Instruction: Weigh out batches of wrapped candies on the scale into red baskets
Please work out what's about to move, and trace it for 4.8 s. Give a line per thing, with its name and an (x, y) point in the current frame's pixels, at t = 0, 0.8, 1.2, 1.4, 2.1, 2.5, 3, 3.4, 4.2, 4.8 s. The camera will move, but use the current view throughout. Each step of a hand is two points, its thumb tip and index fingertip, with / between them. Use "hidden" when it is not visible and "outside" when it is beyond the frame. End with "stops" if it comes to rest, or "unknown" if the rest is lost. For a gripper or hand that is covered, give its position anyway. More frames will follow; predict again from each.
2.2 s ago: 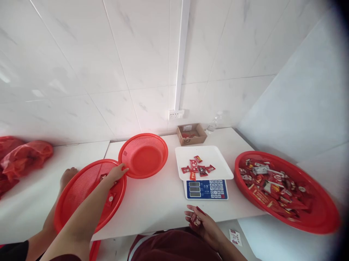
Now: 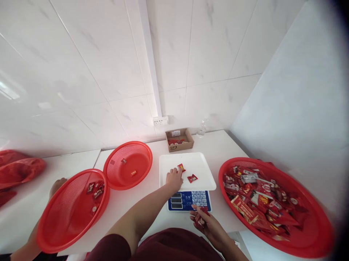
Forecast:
red plastic basket: (128, 165) (128, 165) (128, 165) (128, 165) (128, 165) (133, 173) (133, 168) stops
dark red candy packet: (200, 220) (199, 217) (203, 222) (204, 223) (187, 182) (182, 171) stops
handful of small red patterned candies: (176, 174) (127, 179) stops
pair of small wrapped candies: (187, 173) (187, 173) (189, 176) (185, 177) (135, 177) (139, 177) (139, 177) (139, 177) hidden hidden
left hand: (182, 179)/(181, 171) (152, 167)/(150, 160) (195, 184)/(198, 178) (186, 183)/(192, 182) (145, 184)/(144, 180) (147, 192)/(148, 187) (153, 187)/(153, 179) (170, 203)/(168, 193) (187, 210)/(182, 198) (208, 208)/(200, 194)
right hand: (196, 205)/(193, 206) (193, 203)/(191, 204) (198, 206)/(194, 206) (198, 208)/(195, 208) (185, 182)/(184, 182) (187, 189)/(185, 184) (230, 198)/(230, 194) (240, 186)/(239, 180) (231, 183)/(228, 176) (259, 175)/(255, 172)

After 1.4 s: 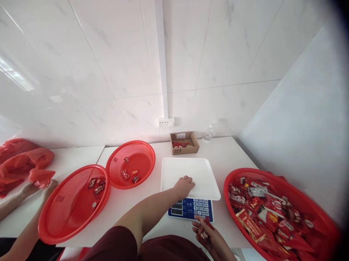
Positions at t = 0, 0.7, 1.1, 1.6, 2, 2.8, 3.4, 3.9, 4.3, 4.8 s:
red plastic basket: (131, 165) (131, 165) (135, 172) (135, 168) stops
dark red candy packet: (204, 233) (189, 188) (185, 175) stops
dark red candy packet: hidden hidden hidden hidden hidden hidden hidden (195, 203) (189, 197) (193, 185)
dark red candy packet: hidden hidden hidden hidden hidden hidden hidden (205, 234) (188, 229) (179, 222)
pink candy packet: hidden hidden hidden hidden hidden hidden (266, 187) (195, 207) (178, 205) (166, 196)
pair of small wrapped candies: (187, 183) (136, 177) (140, 177) (140, 177) (140, 177) hidden hidden hidden hidden hidden
left hand: (188, 189)/(194, 189) (146, 185)/(145, 181) (147, 194)/(149, 189) (154, 190)/(154, 181) (170, 209)/(168, 197) (187, 219)/(182, 205) (210, 220)/(202, 203) (199, 207)/(206, 216) (184, 211)/(189, 212) (174, 202)/(172, 195)
right hand: (199, 217)/(196, 217) (187, 188)/(187, 188) (189, 197)/(187, 190) (236, 212)/(236, 208) (247, 198)/(246, 193) (237, 194)/(234, 187) (270, 191)/(265, 186) (203, 211)/(197, 206) (191, 200)/(188, 199) (175, 210)/(174, 201)

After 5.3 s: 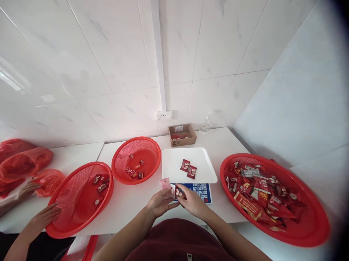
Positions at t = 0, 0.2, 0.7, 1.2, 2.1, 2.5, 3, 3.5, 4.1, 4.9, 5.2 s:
dark red candy packet: (185, 165) (185, 165) (185, 165) (185, 165) (185, 165) (185, 165) (185, 165) (182, 163) (188, 157) (253, 184) hidden
dark red candy packet: (180, 193) (180, 190) (181, 174) stops
pink candy packet: (166, 185) (162, 185) (166, 189) (182, 192) (176, 193) (167, 195) (158, 198) (156, 199) (154, 200) (161, 197) (167, 195)
yellow and red snack packet: hidden hidden hidden hidden (255, 186) (200, 160) (187, 160) stops
left hand: (171, 189)/(173, 189) (169, 189)/(169, 187) (175, 198)/(174, 192) (191, 199)/(189, 198) (183, 194)/(182, 198) (173, 196)/(173, 200) (163, 199)/(164, 202) (161, 199)/(162, 202) (159, 201)/(160, 203) (165, 199)/(167, 201) (172, 198)/(173, 201)
right hand: (178, 197)/(174, 185) (178, 193)/(176, 183) (178, 191)/(176, 190) (192, 199)/(191, 194) (246, 184)/(245, 182) (199, 162)/(199, 159) (190, 171)/(186, 167) (185, 169)/(179, 164) (188, 155)/(187, 156) (247, 180)/(245, 179) (244, 205)/(244, 194)

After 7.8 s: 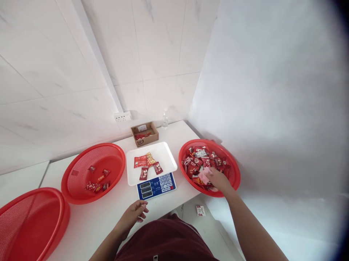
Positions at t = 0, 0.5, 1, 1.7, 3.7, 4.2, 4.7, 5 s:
left hand: (148, 204)/(148, 205) (160, 200)/(158, 200) (171, 198)/(168, 200) (174, 196)/(171, 197) (137, 213)/(138, 213) (130, 215)/(132, 213) (118, 215)/(120, 213) (79, 211)/(76, 205)
right hand: (204, 172)/(204, 171) (196, 168)/(189, 162) (196, 168)/(191, 165) (217, 165)/(217, 157) unknown

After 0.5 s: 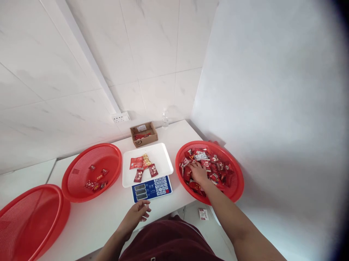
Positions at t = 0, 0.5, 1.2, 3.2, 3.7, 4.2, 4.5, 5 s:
red plastic basket: (30, 223) (30, 223) (30, 223) (30, 223) (30, 223) (30, 223) (30, 223) (15, 238)
left hand: (150, 205)/(150, 204) (161, 204)/(159, 204) (165, 202)/(163, 202) (127, 217)/(129, 216) (120, 217)/(123, 215) (109, 216)/(112, 214) (74, 210)/(72, 203) (76, 189)/(66, 191)
right hand: (194, 172)/(187, 165) (194, 171)/(189, 168) (217, 170)/(218, 161) unknown

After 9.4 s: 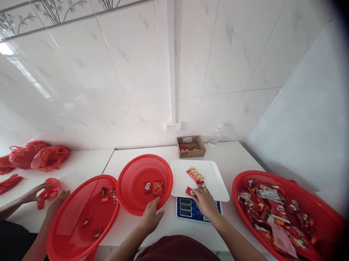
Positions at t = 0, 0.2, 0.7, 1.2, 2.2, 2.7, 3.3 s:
red plastic basket: (145, 184) (145, 185) (145, 185) (145, 185) (145, 183) (143, 177) (139, 170)
dark red candy packet: (201, 184) (201, 184) (200, 186) (179, 184) (127, 177) stops
yellow and red snack packet: (195, 174) (195, 174) (195, 174) (195, 174) (163, 174) (144, 172) (144, 172)
red packet with white circle: (191, 191) (190, 189) (152, 197) (152, 197) (152, 197) (152, 197) hidden
left hand: (161, 211)/(158, 197) (159, 217)/(159, 202) (154, 215)/(160, 202) (154, 219)/(160, 202) (152, 213)/(159, 200) (149, 203)/(155, 193) (154, 193)/(157, 184)
right hand: (196, 197)/(190, 192) (193, 190)/(188, 189) (200, 189)/(199, 180) (185, 182)/(183, 177) (173, 173)/(173, 168) (189, 216)/(186, 199) (202, 237)/(200, 212)

